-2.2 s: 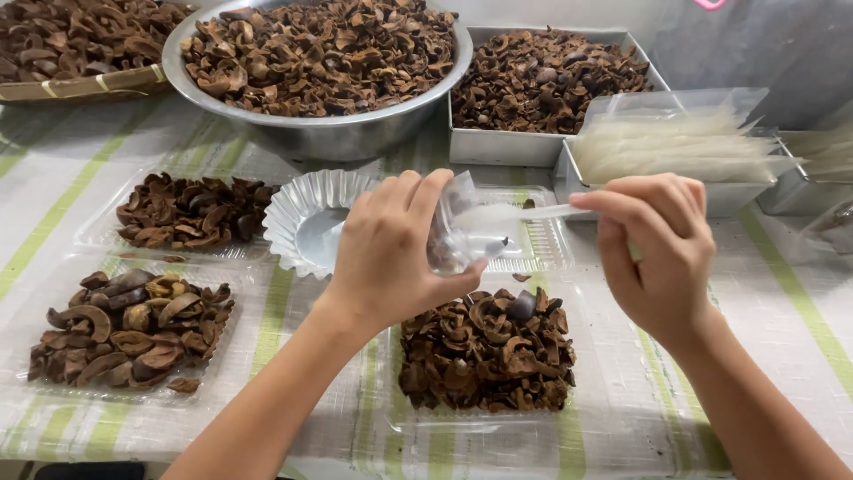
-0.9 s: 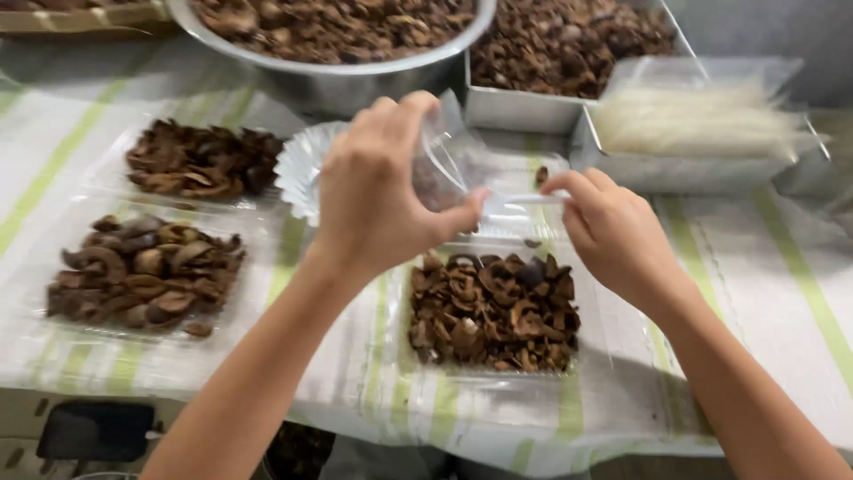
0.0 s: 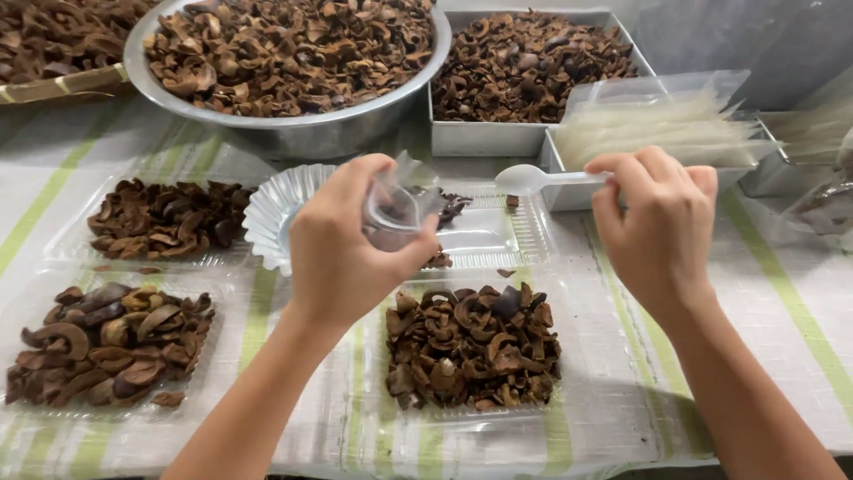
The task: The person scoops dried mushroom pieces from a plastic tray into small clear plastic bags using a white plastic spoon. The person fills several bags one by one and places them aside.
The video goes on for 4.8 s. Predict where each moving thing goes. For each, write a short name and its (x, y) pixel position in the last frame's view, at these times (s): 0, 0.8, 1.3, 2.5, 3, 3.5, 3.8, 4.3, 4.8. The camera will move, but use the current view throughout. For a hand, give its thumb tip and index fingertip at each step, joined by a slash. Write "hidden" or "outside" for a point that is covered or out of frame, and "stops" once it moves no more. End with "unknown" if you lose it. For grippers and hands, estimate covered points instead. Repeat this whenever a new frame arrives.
white plastic spoon: (549, 179) (500, 206) (486, 204) (511, 203) (497, 230) (497, 215) (535, 197) (489, 234) (524, 219)
small clear plastic bag: (401, 203) (416, 223) (425, 235) (422, 230) (421, 233) (426, 237) (415, 220) (409, 215) (416, 219)
left hand: (429, 217)/(402, 180) (453, 251)/(410, 191) (459, 270)/(419, 206) (443, 265)/(416, 203) (442, 261)/(408, 207) (455, 270)/(416, 210) (437, 249)/(404, 194) (431, 233)/(395, 191) (440, 245)/(407, 204)
right hand: (613, 179)/(592, 177) (557, 206)/(536, 207) (566, 204)/(539, 201) (579, 195)/(553, 198) (552, 220)/(528, 227) (560, 212)/(537, 210) (611, 183)/(580, 189) (527, 225)/(508, 228) (588, 199)/(570, 214)

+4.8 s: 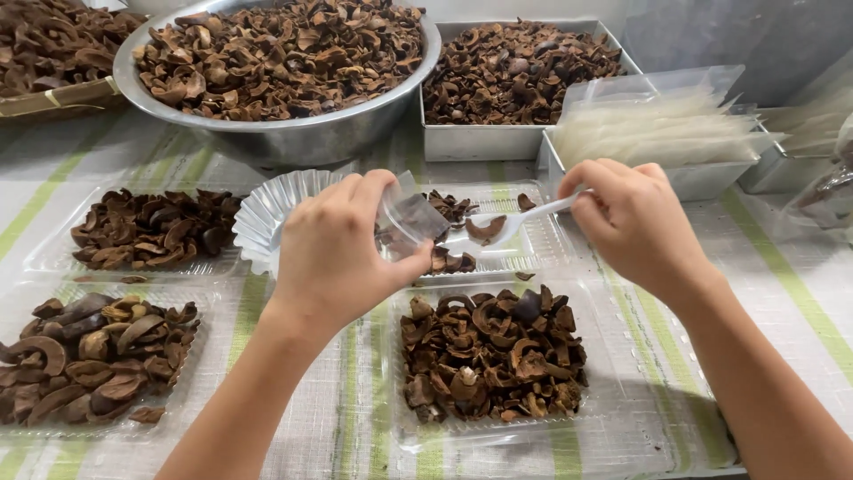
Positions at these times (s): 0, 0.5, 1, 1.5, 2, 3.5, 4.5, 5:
white plastic spoon: (520, 219) (520, 190) (499, 238) (518, 209) (471, 244) (485, 243) (520, 172) (524, 201)
small clear plastic bag: (408, 219) (418, 229) (378, 199) (425, 238) (440, 249) (406, 203) (428, 223) (410, 207)
left hand: (433, 245)/(398, 203) (441, 254)/(406, 201) (403, 196)/(395, 175) (452, 275)/(418, 204) (465, 274)/(448, 214) (424, 240)/(393, 159) (454, 259)/(418, 196) (443, 234)/(400, 166)
right hand: (584, 195)/(566, 211) (607, 182)/(580, 182) (544, 214)/(530, 233) (599, 191)/(571, 196) (530, 268)/(483, 259) (510, 246)/(514, 238) (591, 179)/(583, 172) (568, 194)/(565, 194)

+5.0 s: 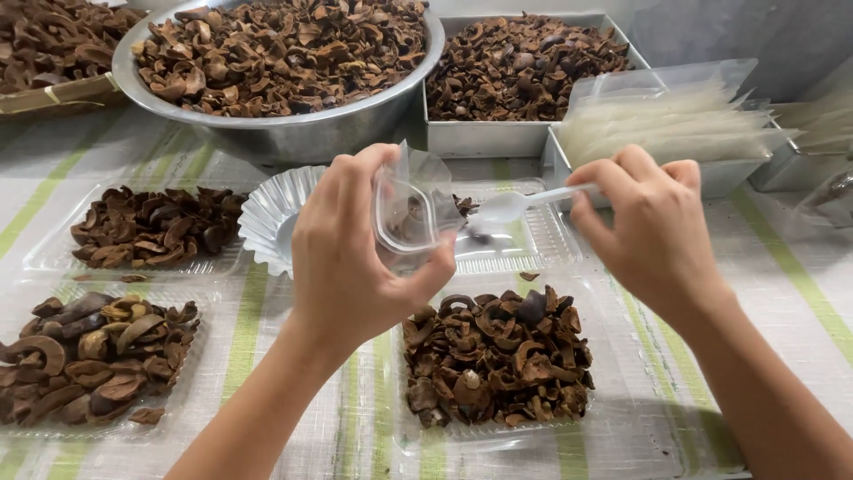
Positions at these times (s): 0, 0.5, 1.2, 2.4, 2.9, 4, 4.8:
white plastic spoon: (530, 201) (494, 215) (492, 222) (522, 230) (521, 211) (495, 228) (496, 252)
small clear plastic bag: (413, 208) (391, 201) (390, 198) (364, 242) (414, 242) (431, 240) (441, 250)
left hand: (448, 236)/(404, 166) (434, 228)/(368, 152) (434, 220)/(380, 151) (408, 200)/(414, 204) (451, 277)/(421, 218) (473, 281)/(435, 225) (485, 286)/(448, 219)
right hand: (576, 194)/(572, 193) (541, 215)/(529, 214) (531, 218)/(520, 220) (565, 215)/(550, 220) (583, 200)/(563, 207) (590, 214)/(567, 224) (574, 234)/(551, 244)

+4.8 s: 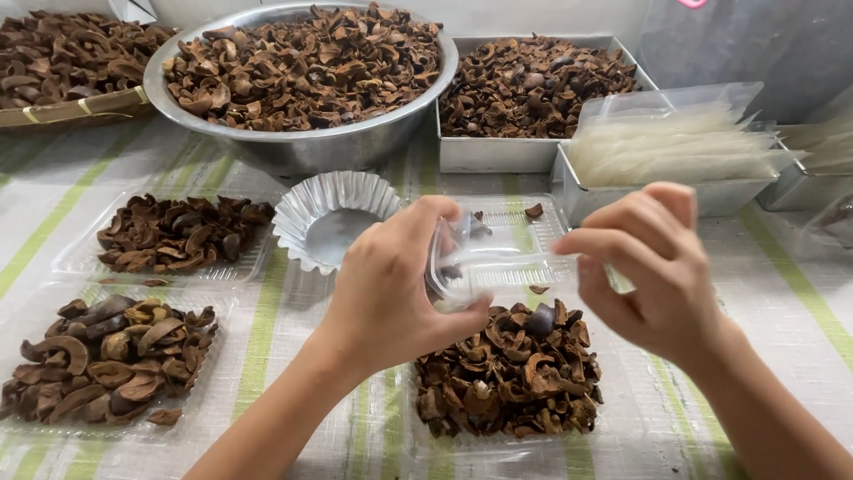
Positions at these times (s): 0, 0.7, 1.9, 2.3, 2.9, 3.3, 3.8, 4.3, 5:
white plastic spoon: (507, 264) (487, 280) (510, 221) (520, 211) (545, 192) (552, 207) (538, 213) (498, 209) (526, 209)
small clear plastic bag: (453, 261) (462, 285) (418, 234) (432, 244) (429, 242) (415, 237) (413, 232) (407, 233) (404, 238)
left hand: (495, 297)/(460, 231) (490, 310)/(471, 243) (459, 270)/(409, 201) (471, 278)/(422, 216) (461, 270)/(413, 216) (456, 247)/(398, 202) stops
right hand: (582, 248)/(560, 258) (546, 269)/(512, 264) (562, 221)/(537, 219) (581, 209)/(552, 209) (618, 195)/(584, 193) (604, 209)/(582, 208) (575, 220)/(560, 213) (560, 218)/(535, 216) (583, 203)/(563, 201)

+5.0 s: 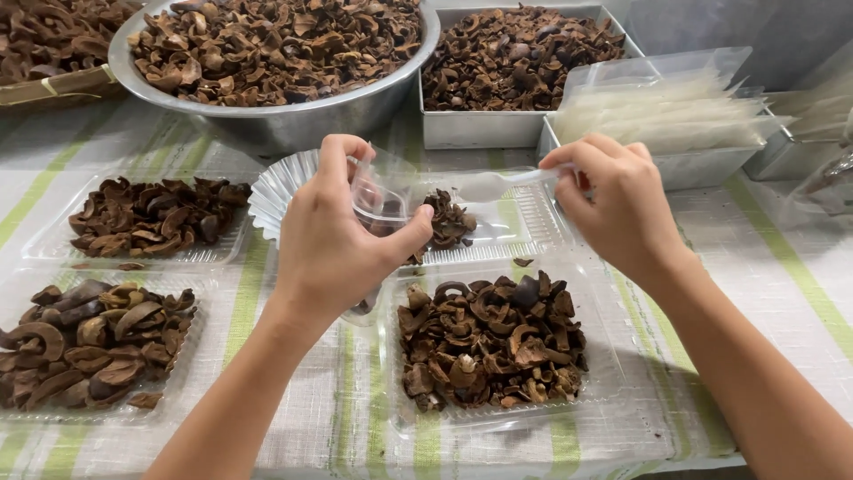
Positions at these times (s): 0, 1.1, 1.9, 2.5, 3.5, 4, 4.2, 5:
white plastic spoon: (509, 181) (496, 183) (460, 227) (460, 212) (511, 283) (629, 287) (630, 234) (640, 245)
small clear plastic bag: (382, 211) (405, 220) (416, 226) (411, 226) (347, 224) (391, 240) (388, 254) (423, 241)
left hand: (432, 215)/(374, 169) (446, 248)/(401, 195) (454, 248)/(408, 195) (449, 238)/(408, 187) (337, 197)/(355, 140) (401, 195)/(422, 168) (408, 195)/(415, 200) (438, 190)/(441, 197)
right hand: (567, 174)/(547, 173) (573, 174)/(544, 175) (549, 216)/(519, 212) (567, 202)/(530, 203) (510, 269)/(512, 180) (442, 215)/(429, 218) (446, 190)/(442, 222) (465, 210)/(463, 207)

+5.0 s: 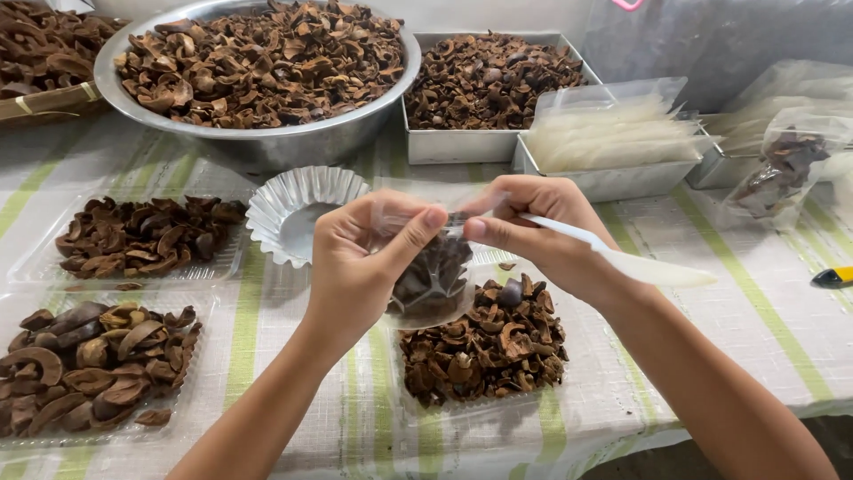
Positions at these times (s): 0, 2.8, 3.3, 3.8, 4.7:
white plastic spoon: (613, 256) hidden (738, 293) (752, 298) (663, 131)
small clear plastic bag: (429, 259) (728, 114) stops
left hand: (440, 213)/(442, 219) (421, 209)/(436, 221) (435, 225)/(440, 241) stops

